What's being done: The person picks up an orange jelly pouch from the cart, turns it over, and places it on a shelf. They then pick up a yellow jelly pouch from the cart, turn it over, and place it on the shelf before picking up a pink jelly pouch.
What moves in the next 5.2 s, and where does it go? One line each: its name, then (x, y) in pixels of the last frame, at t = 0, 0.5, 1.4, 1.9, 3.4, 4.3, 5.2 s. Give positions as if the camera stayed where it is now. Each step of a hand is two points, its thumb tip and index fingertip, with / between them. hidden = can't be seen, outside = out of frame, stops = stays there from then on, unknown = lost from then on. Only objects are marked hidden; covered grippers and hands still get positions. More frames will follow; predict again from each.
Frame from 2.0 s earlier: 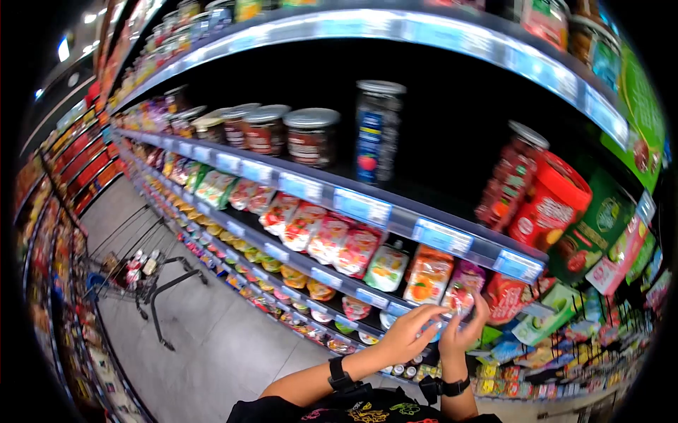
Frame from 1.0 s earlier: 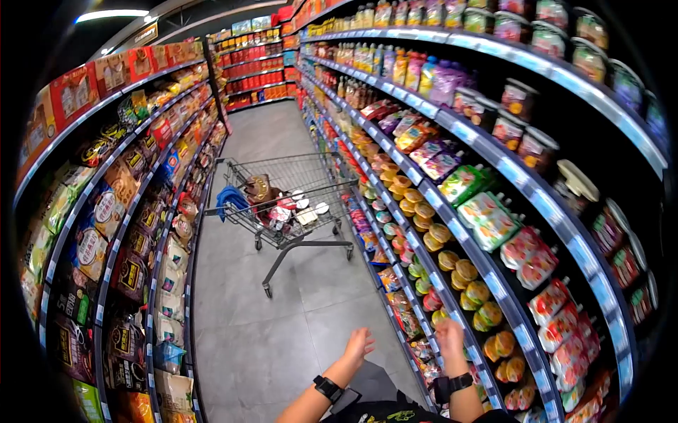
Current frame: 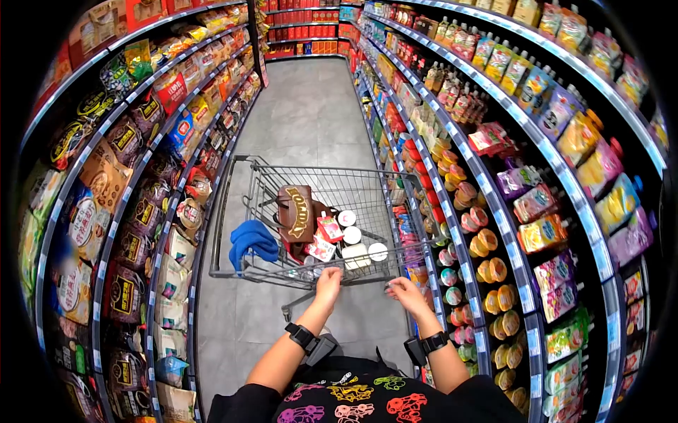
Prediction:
pink spouted jelly pouch: (320, 250) (320, 250) (322, 246) (322, 246) (357, 193) (386, 211) (354, 174)
left hand: (339, 271)/(340, 270) (324, 250)/(323, 256) (323, 251)/(325, 255) (322, 256)/(324, 260) (352, 198)/(347, 183) (366, 212)/(376, 190) (361, 204)/(343, 170)
right hand: (392, 285)/(389, 283) (352, 236)/(350, 238) (328, 244)/(328, 237) (328, 240)/(327, 241) (378, 193)/(381, 196) (409, 178)/(409, 166) (374, 178)/(369, 161)

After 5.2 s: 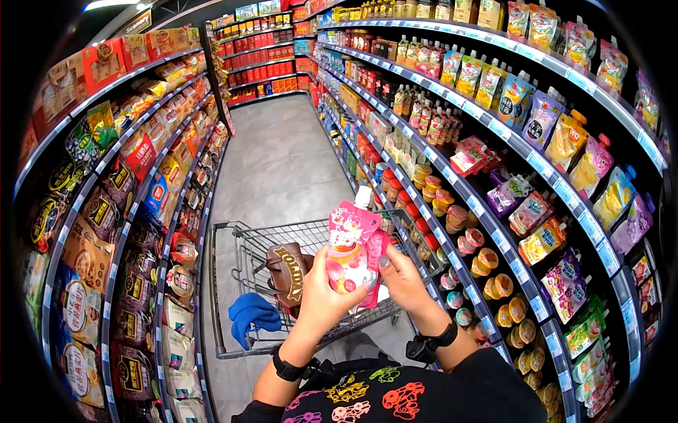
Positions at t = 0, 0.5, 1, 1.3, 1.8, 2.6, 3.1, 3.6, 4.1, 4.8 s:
pink spouted jelly pouch: (353, 252) (347, 253) (340, 261) (325, 268) (301, 263) (319, 312) (319, 319) (318, 327) (313, 326) (311, 332)
left hand: (367, 285)/(339, 249) (365, 293)/(329, 254) (322, 279)/(312, 280) (314, 285)/(315, 270) (298, 278)/(297, 283) (284, 279)/(277, 264) (291, 290)/(292, 292) (293, 300)/(292, 303) (288, 302)/(286, 303) (286, 310)/(282, 309)
right hand: (378, 259)/(367, 236) (371, 258)/(352, 251) (366, 251)/(347, 249) (347, 253)/(328, 255) (340, 253)/(330, 240) (322, 289)/(292, 316) (313, 309)/(300, 335) (304, 328)/(313, 348) (299, 325)/(296, 346) (300, 325)/(289, 354)

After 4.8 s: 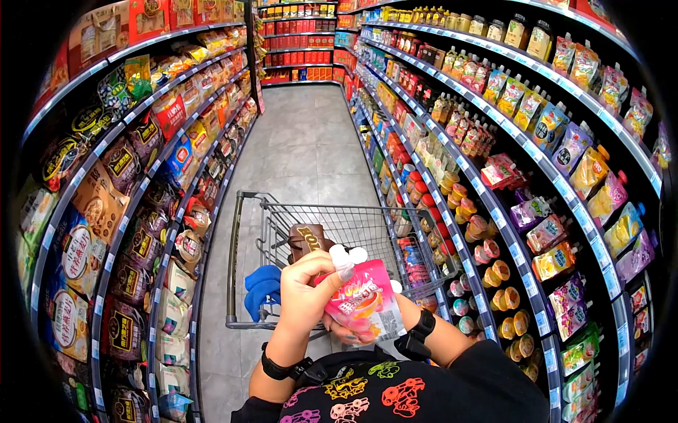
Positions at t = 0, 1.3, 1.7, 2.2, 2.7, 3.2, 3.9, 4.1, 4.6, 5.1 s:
pink spouted jelly pouch: (363, 301) (382, 302) (381, 304) (377, 309) (390, 322) (460, 353) outside outside outside outside
left hand: (348, 274)/(343, 273) (371, 279)/(366, 274) (370, 282)/(365, 277) (367, 290)/(362, 282) (376, 303)/(379, 293) (461, 331)/(462, 323) (534, 422)/(534, 419) outside outside outside
right hand: (348, 295)/(330, 324) (364, 291)/(363, 325) (364, 292)/(363, 326) (356, 299)/(357, 330) (386, 302)/(361, 317) (453, 344)/(426, 357) outside outside outside outside

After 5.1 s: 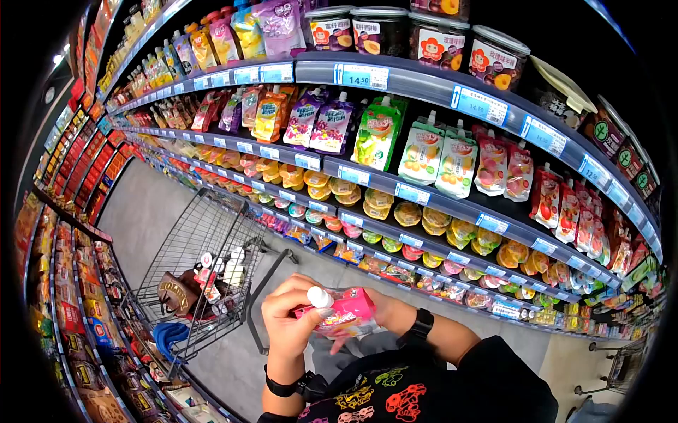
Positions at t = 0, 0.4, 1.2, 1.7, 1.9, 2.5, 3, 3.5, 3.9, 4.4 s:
pink spouted jelly pouch: (344, 313) (348, 294) (323, 285) (346, 389) outside outside outside (517, 378) (525, 349) (494, 240)
left hand: (328, 308)/(325, 295) (324, 270)/(314, 230) (333, 324)/(293, 301) (375, 413)/(350, 413) outside outside outside (558, 386)/(581, 377) (570, 355)/(587, 347) (506, 273)/(463, 254)
right hand: (338, 292)/(314, 309) (360, 290)/(335, 276) (335, 274)/(301, 275) (365, 365)/(332, 386) (406, 397)/(376, 418) (469, 420)/outside (498, 378)/(462, 405) (504, 330)/(469, 363) (507, 305)/(473, 339) (507, 249)/(503, 223)

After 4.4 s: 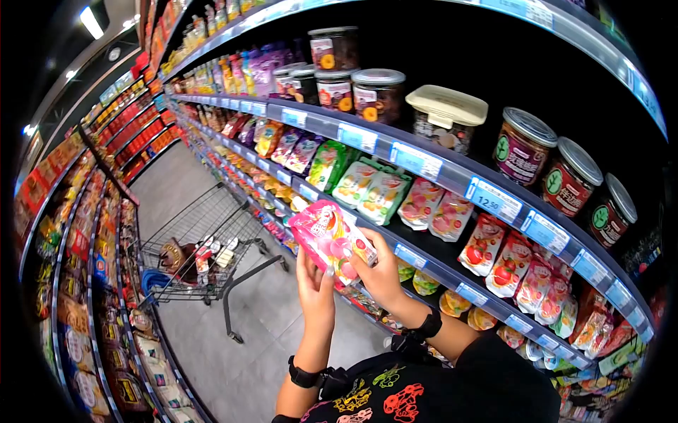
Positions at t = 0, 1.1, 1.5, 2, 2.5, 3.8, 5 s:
pink spouted jelly pouch: (332, 241) (396, 236) (370, 238) (327, 266) (310, 292) (406, 263) (454, 212)
pink spouted jelly pouch: (450, 219) (450, 224) (442, 235) (435, 279) (443, 298) (454, 224) hidden
left hand: (322, 265)/(305, 245) (388, 237)/(395, 228) (359, 240)/(370, 234) (317, 258)/(345, 234) (294, 287)/(329, 245) (403, 269)/(398, 247) (443, 229)/(430, 210)
right hand: (350, 255)/(356, 235) (468, 207)/(473, 201) (476, 216)/(477, 207) (443, 229)/(425, 228) (467, 244)/(443, 263) (475, 195)/(478, 192) (464, 201)/(475, 191)

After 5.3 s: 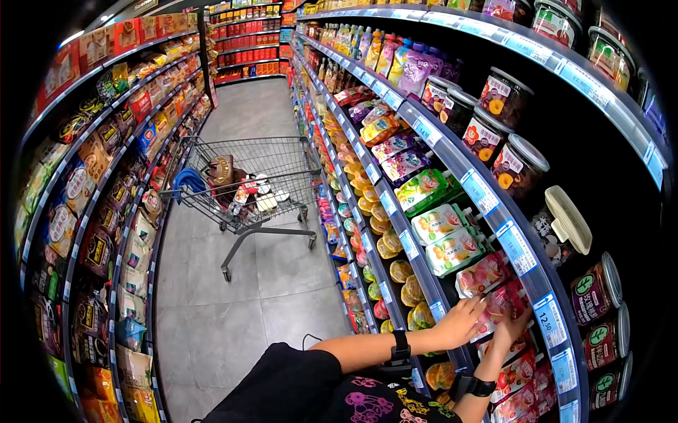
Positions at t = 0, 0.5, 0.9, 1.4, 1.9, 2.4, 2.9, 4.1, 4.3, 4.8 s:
pink spouted jelly pouch: (503, 305) (489, 314) (490, 313) (490, 313) hidden hidden hidden hidden hidden hidden
red-pink peach jelly pouch: (249, 187) (249, 187) (249, 187) (249, 187) (249, 187) (249, 187) (249, 187) (249, 183) (249, 181) (247, 155)
left hand: (478, 323)/(482, 300) (464, 317)/(463, 282) (359, 295)/(352, 277) (279, 249)/(276, 247) (263, 201)/(263, 202) (232, 167)/(236, 168) (234, 173)/(239, 176) (249, 188)/(246, 191) (247, 185)/(245, 187) (249, 154)/(247, 155)
right hand: (508, 303)/(525, 297) (509, 320)/(520, 312) (415, 312)/(420, 303) (345, 273)/(345, 273) (310, 213)/(308, 216) (266, 173)/(265, 176) (262, 166)/(261, 170) (254, 182)/(257, 186) (255, 181)/(256, 184) (249, 153)/(246, 158)

